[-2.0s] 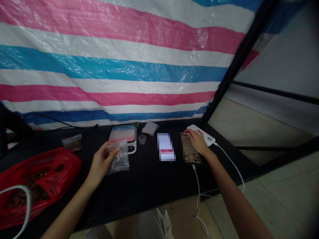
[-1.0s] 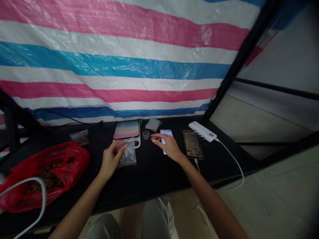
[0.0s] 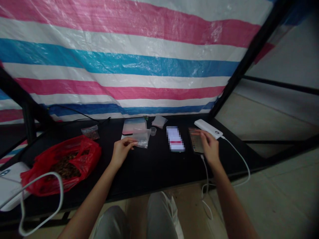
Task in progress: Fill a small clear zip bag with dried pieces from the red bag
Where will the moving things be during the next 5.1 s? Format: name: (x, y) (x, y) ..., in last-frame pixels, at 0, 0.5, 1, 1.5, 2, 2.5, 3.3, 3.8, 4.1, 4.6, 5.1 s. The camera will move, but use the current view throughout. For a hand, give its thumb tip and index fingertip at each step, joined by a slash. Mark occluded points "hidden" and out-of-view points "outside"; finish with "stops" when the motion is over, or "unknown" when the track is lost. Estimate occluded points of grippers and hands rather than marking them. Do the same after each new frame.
empty clear zip bag: (140, 138) (150, 143) (149, 141) (147, 139) (136, 129) (134, 141) (136, 139) (126, 141) (133, 133) stops
left hand: (137, 142)/(136, 141) (142, 146)/(142, 143) (141, 145)/(140, 141) (140, 143)/(137, 138) (130, 137)/(125, 134) (140, 146)/(138, 139) (133, 138)/(136, 141) (118, 133)/(121, 134) (127, 135)/(124, 130) (130, 138)/(128, 138) (127, 137)/(127, 137)
right hand: (201, 134)/(194, 132) (207, 141)/(202, 140) (209, 143)/(201, 145) (213, 140)/(204, 140) (136, 140)/(138, 133) (137, 135)/(136, 135) (136, 137)/(134, 140) (132, 146)/(130, 146) (135, 139)/(134, 139) (136, 136)/(137, 134) (138, 136)/(138, 135)

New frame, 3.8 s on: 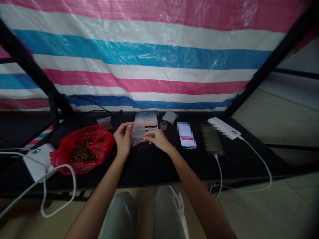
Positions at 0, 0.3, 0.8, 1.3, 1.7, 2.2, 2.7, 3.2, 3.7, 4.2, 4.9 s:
empty clear zip bag: (138, 133) (144, 125) (145, 123) (145, 124) (144, 125) (145, 126) (146, 130) (145, 133) (145, 132) (147, 132) (146, 122)
left hand: (131, 124)/(133, 125) (139, 127)/(136, 122) (141, 130)/(139, 130) (138, 129)/(138, 129) (137, 131)/(136, 130) (141, 131)/(141, 132) (142, 134)/(143, 132) (144, 135)/(146, 135) (143, 134)/(146, 135) (146, 132)/(147, 133) (142, 128)/(143, 135)
right hand: (143, 138)/(142, 138) (147, 131)/(145, 131) (148, 129)/(148, 127) (149, 129)/(149, 128) (149, 130)/(149, 132) (150, 130)/(150, 132) (149, 130)/(149, 132) (149, 132)/(147, 132) (149, 132)/(147, 132) (150, 129)/(148, 131) (153, 126)/(157, 127)

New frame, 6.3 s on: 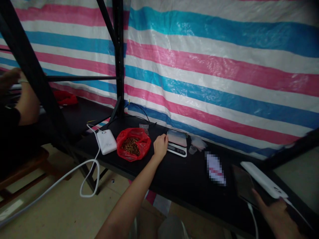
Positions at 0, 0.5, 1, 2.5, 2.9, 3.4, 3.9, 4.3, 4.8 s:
small clear zip bag for dried pieces: (144, 128) (145, 127) (147, 126) (172, 145) (173, 145) (161, 140) (140, 129) (136, 131) (134, 134)
left hand: (167, 136)/(168, 139) (148, 127)/(149, 127) (147, 126)/(146, 126) (172, 141)/(171, 144) (171, 147)/(171, 150) (158, 138)/(156, 142) (133, 129)/(134, 134) (126, 135)/(129, 135) (128, 131)/(129, 131)

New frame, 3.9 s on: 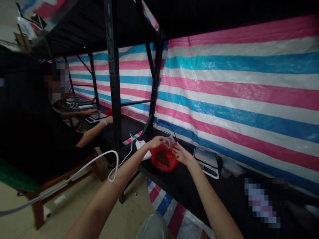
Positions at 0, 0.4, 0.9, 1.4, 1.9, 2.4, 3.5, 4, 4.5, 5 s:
small clear zip bag for dried pieces: (170, 142) (166, 143) (164, 146) (163, 145) (164, 145) (162, 144) (168, 142) (192, 160) (208, 174) (209, 174)
left hand: (165, 142)/(165, 145) (158, 146)/(160, 146) (160, 142)/(160, 142) (160, 140)/(160, 140) (160, 139)/(161, 140) (158, 141)/(159, 141) (165, 145)/(164, 144) (185, 153)/(188, 154) (201, 163)/(204, 165) (200, 164)/(203, 165)
right hand: (176, 143)/(173, 145) (171, 143)/(171, 143) (170, 142)/(168, 142) (170, 142)/(169, 141) (169, 143)/(170, 143) (168, 144)/(168, 143) (172, 146)/(172, 146) (196, 159)/(194, 157) (215, 171)/(212, 169) (216, 171)/(212, 170)

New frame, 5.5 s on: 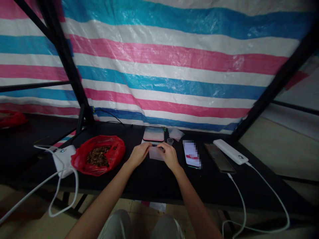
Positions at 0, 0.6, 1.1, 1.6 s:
small clear zip bag for dried pieces: (156, 152) (157, 157) (158, 144) (173, 136)
left hand: (150, 148)/(152, 147) (153, 150)/(153, 151) (150, 143)/(152, 145) (135, 136)/(139, 145)
right hand: (158, 148)/(156, 148) (157, 148)/(155, 150) (160, 143)/(158, 144) (176, 137)/(179, 138)

